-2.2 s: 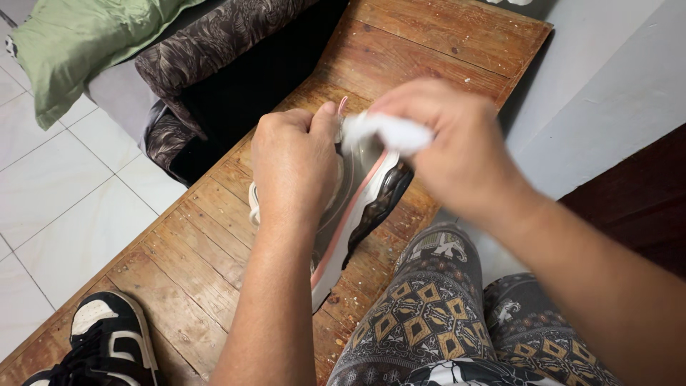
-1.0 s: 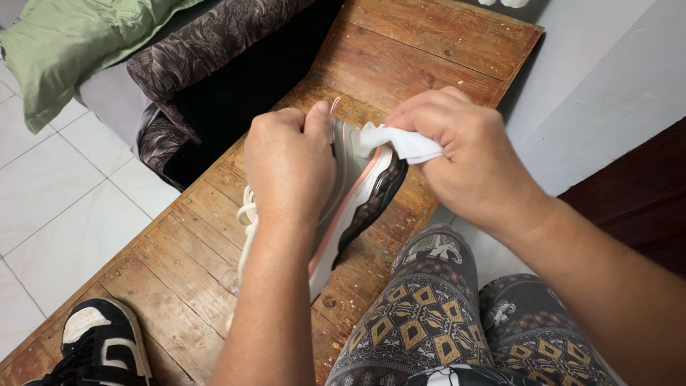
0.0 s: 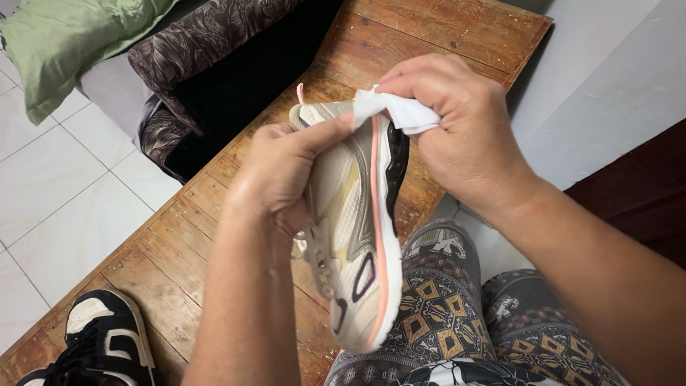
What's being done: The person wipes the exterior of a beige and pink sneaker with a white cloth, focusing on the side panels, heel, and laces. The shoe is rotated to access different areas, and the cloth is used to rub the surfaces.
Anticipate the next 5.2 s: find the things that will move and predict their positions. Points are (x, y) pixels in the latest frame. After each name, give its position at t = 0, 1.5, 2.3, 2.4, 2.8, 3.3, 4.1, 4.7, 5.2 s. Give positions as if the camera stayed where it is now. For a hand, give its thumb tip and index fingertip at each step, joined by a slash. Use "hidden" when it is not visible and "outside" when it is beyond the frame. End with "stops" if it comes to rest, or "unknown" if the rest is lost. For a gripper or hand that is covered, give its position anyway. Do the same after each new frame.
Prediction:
beige and pink sneaker: (349, 214) (336, 219) (335, 219) (336, 221) (335, 223) (342, 210) stops
white cloth: (394, 110) (392, 163) (396, 161) (398, 147) (402, 141) (389, 126) (378, 173) (390, 136) (386, 166)
left hand: (346, 122)/(350, 134) (341, 86)/(351, 115) (344, 90)/(352, 122) (347, 90)/(354, 119) (346, 96)/(346, 126) (353, 84)/(354, 116) (344, 75)/(357, 110) (334, 78)/(350, 113) (319, 81)/(342, 107)
right hand: (399, 112)/(383, 98) (379, 154)/(372, 133) (384, 147)/(372, 139) (390, 136)/(375, 122) (412, 131)/(388, 118) (380, 117)/(371, 100) (369, 162)/(360, 149) (391, 126)/(381, 113) (376, 149)/(359, 133)

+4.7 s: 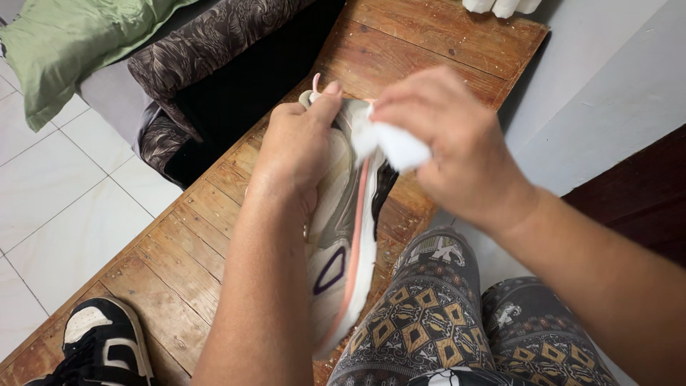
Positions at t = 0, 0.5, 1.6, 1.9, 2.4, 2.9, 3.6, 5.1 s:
beige and pink sneaker: (339, 217) (338, 218) (336, 179) (328, 156) (331, 184) (332, 201) (331, 159) (333, 150)
white cloth: (390, 144) (386, 175) (410, 87) (381, 141) (370, 162) (366, 181) (388, 137) (416, 113)
left hand: (334, 85)/(350, 120) (318, 88)/(342, 114) (344, 91)/(348, 109) (323, 81)/(314, 107) (303, 97)/(305, 115) (306, 102)/(312, 122) (289, 98)/(293, 120) (269, 111)/(278, 110)
right hand: (391, 134)/(381, 121) (376, 158)/(359, 142) (402, 89)/(390, 84) (386, 138)/(362, 126) (380, 153)/(361, 149) (371, 170)/(351, 158) (376, 136)/(363, 125) (397, 114)/(389, 111)

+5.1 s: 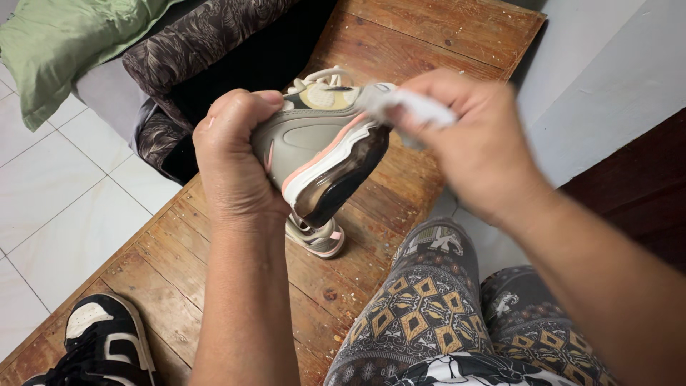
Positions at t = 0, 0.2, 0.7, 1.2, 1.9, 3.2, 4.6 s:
beige and pink sneaker: (324, 145) (318, 146) (325, 146) (332, 149) (332, 150) (343, 147) (348, 152)
white cloth: (405, 106) (397, 116) (399, 138) (423, 63) (374, 108) (404, 107) (384, 117)
left hand: (259, 107)/(267, 106) (264, 103)/(276, 100) (266, 104)/(271, 103) (280, 108)/(277, 124) (277, 106)/(287, 104) (289, 100)/(299, 95) (305, 88)/(301, 121)
right hand: (387, 108)/(378, 106) (372, 134)/(364, 117) (385, 146)/(372, 137) (435, 46)/(407, 29) (386, 123)/(370, 93) (404, 114)/(393, 100) (387, 132)/(384, 119)

